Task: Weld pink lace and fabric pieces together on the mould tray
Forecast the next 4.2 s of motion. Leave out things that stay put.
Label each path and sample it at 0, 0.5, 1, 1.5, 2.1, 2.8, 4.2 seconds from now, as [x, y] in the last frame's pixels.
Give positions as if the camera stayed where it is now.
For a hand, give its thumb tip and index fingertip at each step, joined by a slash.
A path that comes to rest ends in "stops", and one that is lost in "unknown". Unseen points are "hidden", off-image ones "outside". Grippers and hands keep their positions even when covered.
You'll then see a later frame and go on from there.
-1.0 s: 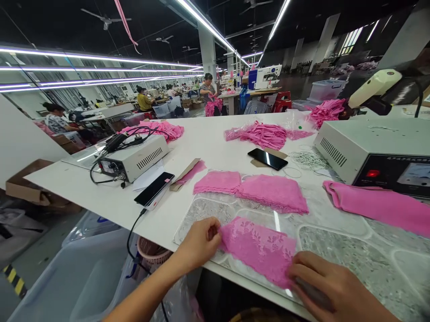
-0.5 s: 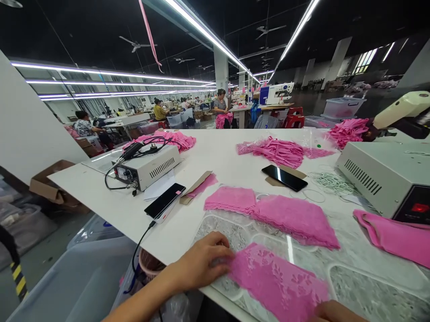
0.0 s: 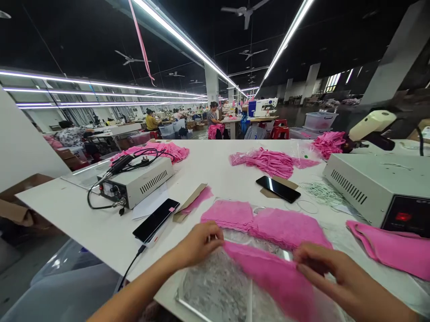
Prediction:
pink lace and fabric panel: [269, 273] [228, 213] [222, 209] stops
pink lace piece: hidden hidden [282, 224] [280, 226] [282, 286] [292, 286] [292, 286]
pink lace piece: hidden hidden hidden hidden hidden [280, 226] outside
left hand: [223, 240]/[221, 245] [212, 210]/[211, 214] [268, 229]/[268, 224] [269, 222]/[267, 217] [232, 278]/[235, 288] [268, 234]/[267, 228] outside
right hand: [284, 247]/[293, 263] [251, 208]/[252, 206] [301, 239]/[299, 245] [297, 238]/[297, 238] [332, 320]/outside [294, 238]/[291, 244] outside

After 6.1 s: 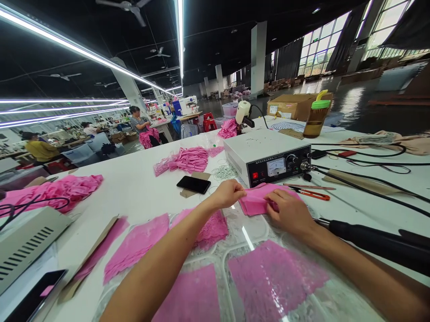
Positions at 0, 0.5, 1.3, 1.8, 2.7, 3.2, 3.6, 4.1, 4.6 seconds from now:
plain pink fabric piece: [261, 194] [256, 263] [270, 275] [284, 265] [271, 282] stops
plain pink fabric piece: hidden hidden hidden hidden [204, 301] [190, 315] [183, 315] [190, 312] [187, 310]
left hand: [250, 193]/[248, 187] [240, 281]/[240, 295] [253, 303]/[257, 306] [292, 291]/[286, 284] [203, 283]/[204, 280] [173, 320]/outside [166, 295]/[170, 309] [159, 316]/[167, 298] [157, 310]/[165, 290]
right hand: [268, 203]/[265, 203] [279, 271]/[275, 287] [300, 288]/[287, 292] [298, 274]/[287, 280] [201, 268]/[191, 270] outside [213, 320]/outside [219, 272]/[220, 277] [224, 312]/[217, 319]

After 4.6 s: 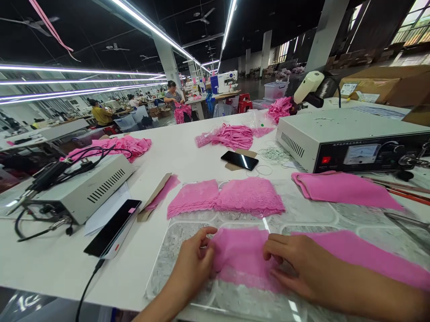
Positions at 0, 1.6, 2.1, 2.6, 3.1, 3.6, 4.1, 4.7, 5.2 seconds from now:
plain pink fabric piece: [242, 253] [241, 265] [240, 265] [240, 265] [236, 263] [234, 263] [230, 261] stops
left hand: [217, 244]/[218, 234] [266, 261]/[277, 273] [266, 265]/[269, 274] [261, 258]/[264, 265] [259, 254]/[264, 258] [258, 251]/[263, 256] [255, 248]/[264, 253] stops
right hand: [280, 267]/[274, 269] [293, 284]/[265, 281] unknown

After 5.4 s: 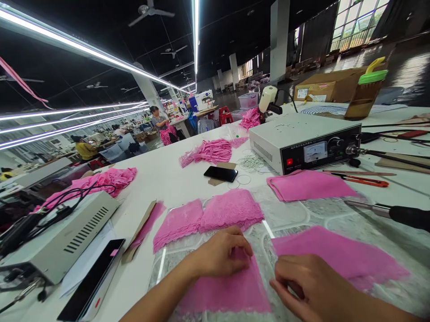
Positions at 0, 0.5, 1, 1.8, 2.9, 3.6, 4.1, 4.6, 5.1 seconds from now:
plain pink fabric piece: [336, 255] [322, 255] [326, 255] [326, 257] [337, 253] [346, 253] [348, 248] stops
plain pink fabric piece: [227, 286] [219, 254] [219, 254] [219, 254] [219, 254] [219, 254] hidden hidden hidden
black handheld ultrasonic welder: [413, 217] [413, 217] [413, 217] [413, 217] [413, 217] [413, 217] [413, 217] outside outside
left hand: [240, 267]/[250, 261] [308, 287]/[318, 269] [288, 266]/[296, 276] [284, 273]/[291, 278] [327, 286]/[342, 265] [327, 276]/[341, 269] [361, 278]/[385, 269] [350, 275]/[374, 268] [358, 277]/[376, 268]
right hand: [273, 277]/[292, 300] [383, 261]/[374, 261] [396, 261]/[384, 262] [392, 252]/[412, 273] [390, 252]/[408, 271] [397, 249]/[421, 274] outside/[406, 268] outside outside

